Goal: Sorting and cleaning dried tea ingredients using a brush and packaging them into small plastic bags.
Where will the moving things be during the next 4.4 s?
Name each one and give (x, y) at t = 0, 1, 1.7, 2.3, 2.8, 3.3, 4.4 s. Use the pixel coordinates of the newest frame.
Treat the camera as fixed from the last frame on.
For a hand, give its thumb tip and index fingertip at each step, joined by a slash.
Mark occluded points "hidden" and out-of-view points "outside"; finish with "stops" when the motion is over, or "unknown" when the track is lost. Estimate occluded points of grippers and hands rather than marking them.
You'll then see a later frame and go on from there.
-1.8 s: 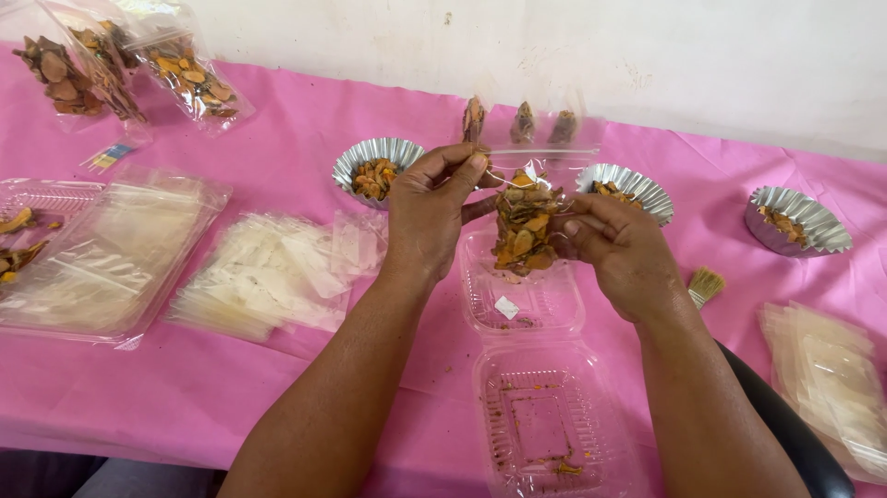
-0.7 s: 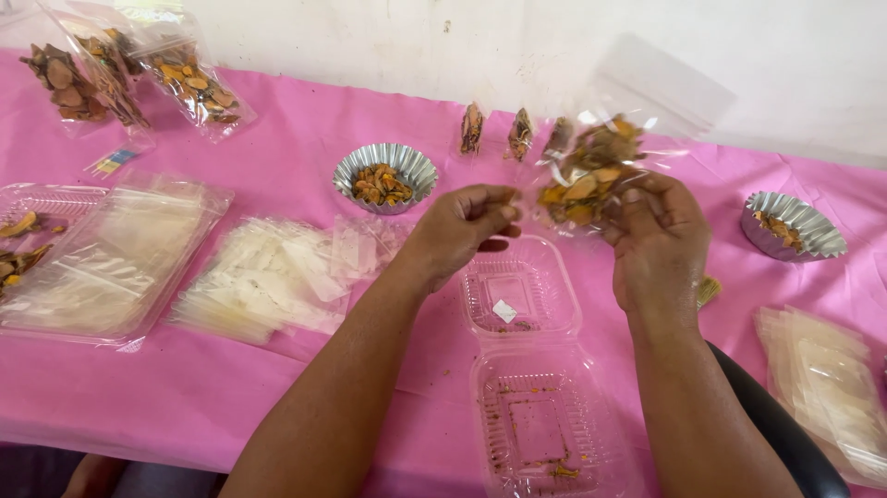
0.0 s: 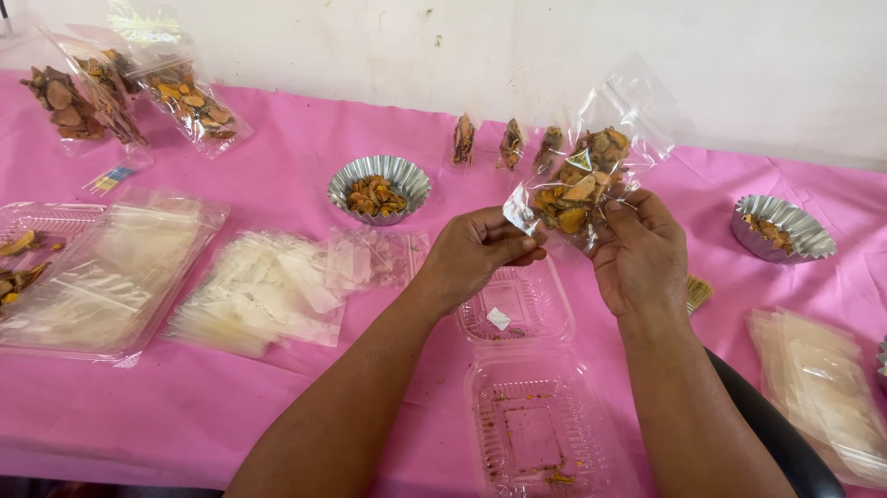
clear zip bag of dried slices: (582, 177) (586, 165) (558, 160) (510, 175) (493, 183) (522, 196) (548, 170)
left hand: (534, 244)/(537, 221) (517, 223)/(525, 206) (506, 207)/(507, 213) (516, 203)/(515, 232) (522, 218)/(506, 243) (546, 234)/(527, 256) (540, 233)/(533, 234)
right hand: (608, 200)/(609, 187) (608, 197)/(610, 182) (595, 206)/(655, 180) (524, 229)/(530, 232) (534, 224)/(545, 229) (571, 207)/(563, 241) (555, 227)/(561, 224)

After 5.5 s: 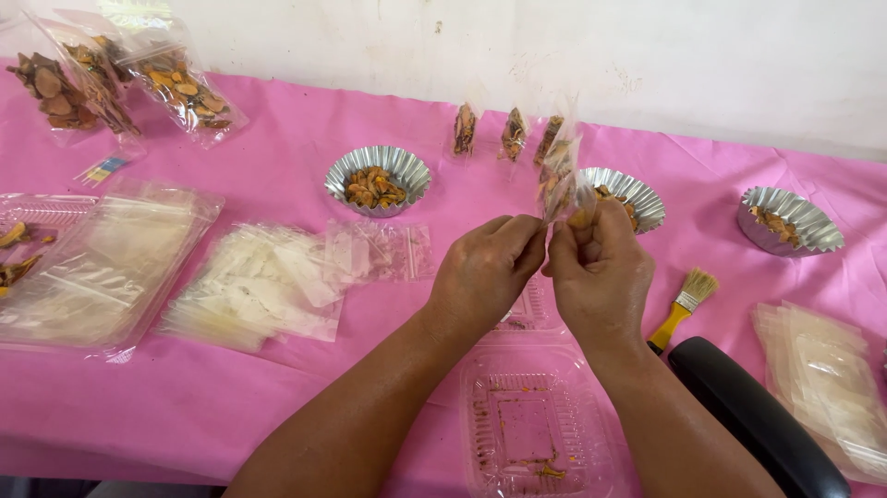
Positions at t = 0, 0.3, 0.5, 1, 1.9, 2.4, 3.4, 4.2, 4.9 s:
clear zip bag of dried slices: (557, 176) (550, 167) (547, 170) (541, 170) (514, 165) (539, 148) (581, 139) (478, 188) (676, 91)
left hand: (536, 232)/(533, 248) (529, 226)/(528, 245) (536, 234)/(531, 253) (538, 229)/(529, 241) (518, 209)/(505, 232) (523, 228)/(525, 213) (566, 249)/(490, 139) (425, 169)/(521, 180) (465, 161)/(508, 180)
right hand: (564, 223)/(566, 231) (554, 222)/(560, 229) (571, 227)/(574, 228) (564, 216)/(556, 232) (544, 232)/(541, 222) (553, 219)/(556, 210) (613, 210)/(592, 227) (578, 201)/(564, 203) (750, 109)/(767, 132)

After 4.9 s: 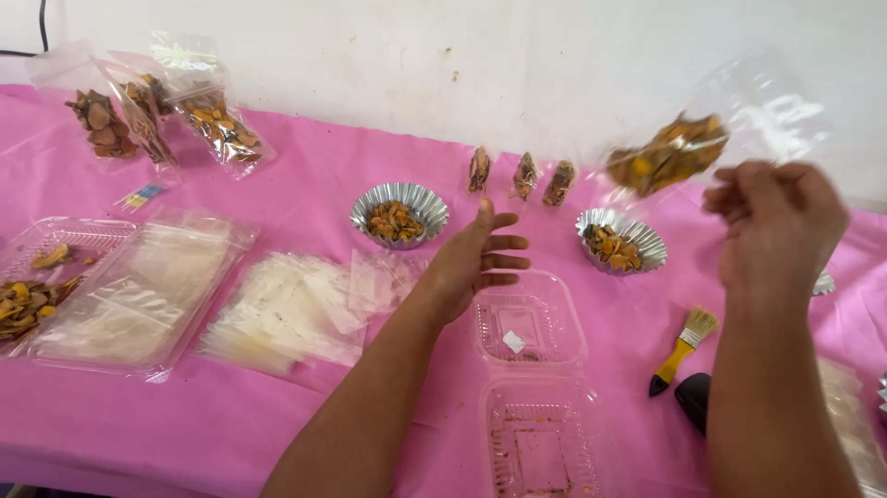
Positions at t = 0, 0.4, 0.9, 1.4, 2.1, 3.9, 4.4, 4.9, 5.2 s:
clear zip bag of dried slices: (675, 151) (631, 140) (590, 174) stops
fluted metal tin of dried slices: hidden hidden hidden hidden outside (397, 344) (403, 363) stops
fluted metal tin of dried slices: hidden hidden hidden hidden outside outside outside (358, 333) (502, 210)
left hand: (484, 204)/(520, 220) (515, 244)/(514, 221) (508, 247)/(514, 225) (486, 249)/(511, 221) outside/(335, 445) outside unknown
right hand: (740, 166)/(756, 188) (667, 139)/(664, 141) (610, 171)/(611, 174) (629, 186)/(633, 183) (312, 465)/(300, 356) (422, 325)/(423, 293) outside/(238, 467) (428, 293)/(411, 265) (542, 216)/(536, 209)

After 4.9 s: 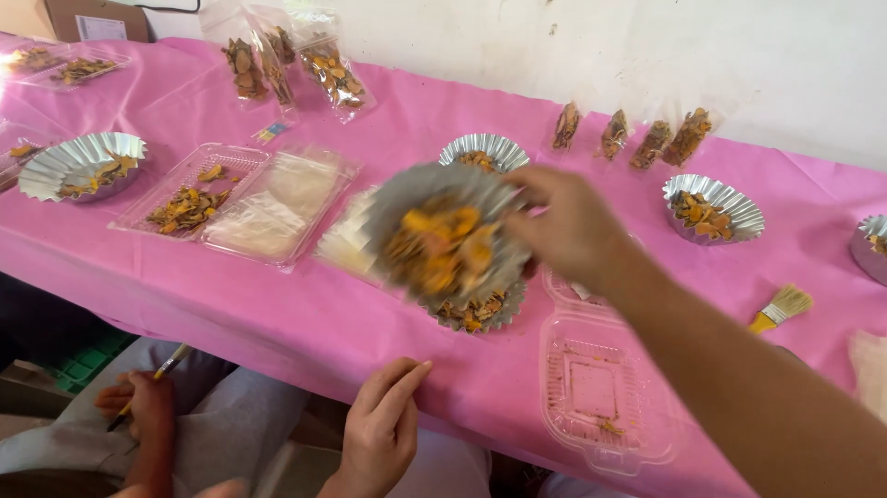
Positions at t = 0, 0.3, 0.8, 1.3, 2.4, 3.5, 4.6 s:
fluted metal tin of dried slices: (446, 238) (586, 156) (579, 190) (580, 179) stops
black glasses case: (797, 403) (797, 403) (797, 403) (797, 403) (797, 403) (797, 403) (843, 269)
clear plastic clamshell container: (600, 329) (600, 329) (600, 329) (600, 329) (595, 312) (594, 293) (594, 293)
left hand: (405, 389)/(424, 364) (434, 348)/(438, 325) (433, 332)/(440, 318) (423, 323)/(440, 318) (458, 341)/(457, 341) (456, 303)/(460, 304) (485, 256)/(492, 250)
right hand: (506, 220)/(493, 197) (626, 169)/(621, 162) (609, 188)/(621, 183) (637, 227)/(641, 216) (645, 262)/(643, 232) (835, 324)/(835, 315) (819, 252)/(882, 223)

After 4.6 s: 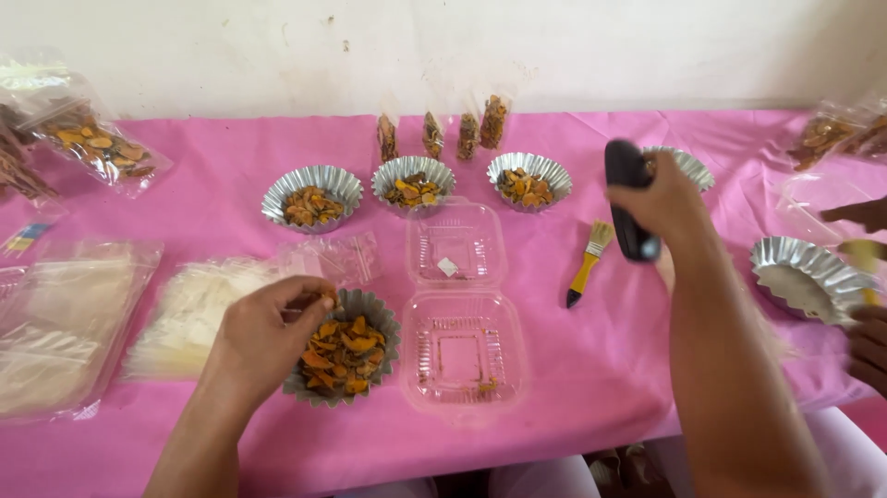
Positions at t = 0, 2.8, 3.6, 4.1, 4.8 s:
black glasses case: (632, 201) (708, 141) outside outside hidden
yellow-handled brush: (589, 263) (589, 263) (576, 259) (568, 209) (562, 213)
small dried root slice: (328, 299) hidden (317, 283) (414, 206) (385, 201)
left hand: (326, 305)/(335, 294) (237, 311)/(241, 302) (316, 283)/(322, 269) (409, 205)/(418, 200) (378, 203)/(390, 199)
right hand: (606, 198)/(637, 161) (618, 140)/(626, 146) (582, 236)/(576, 231) (573, 224)/(568, 217) (576, 211)/(567, 202)

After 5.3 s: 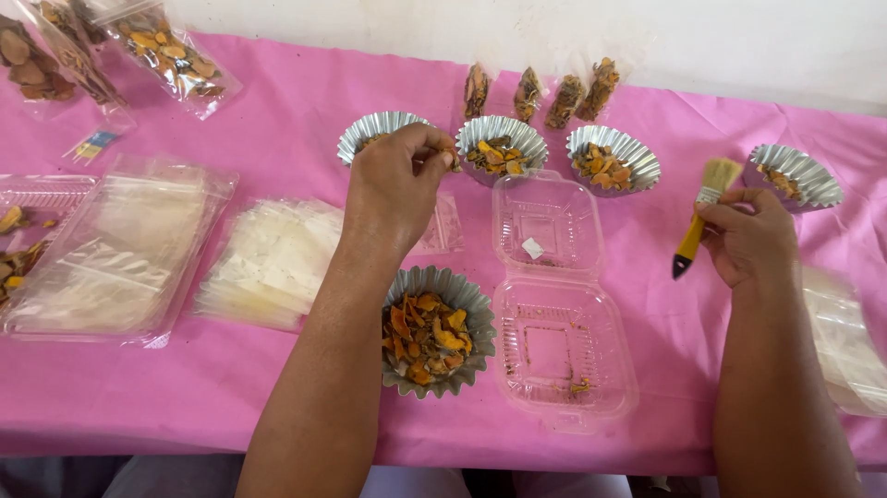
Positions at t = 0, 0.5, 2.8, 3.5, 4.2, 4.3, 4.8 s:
fluted metal tin of dried slices: (431, 332) (431, 332) (440, 329) (437, 267) stops
yellow-handled brush: (700, 219) (585, 245) (471, 393) (672, 201) (608, 232) (601, 224) (628, 238)
small dried root slice: (452, 159) (452, 162) (399, 118) (488, 167) (499, 192) (509, 192) (516, 186)
left hand: (445, 157)/(459, 155) (441, 161)/(455, 157) (388, 120)/(402, 108) (484, 168)/(490, 162) (499, 193)/(513, 174) (496, 191)/(509, 168) (508, 189)/(512, 131)
right hand: (698, 207)/(725, 196) (571, 292)/(552, 266) (466, 411)/(453, 391) (609, 220)/(592, 213) (557, 224)/(556, 202) (564, 221)/(557, 205) (568, 217)/(564, 195)

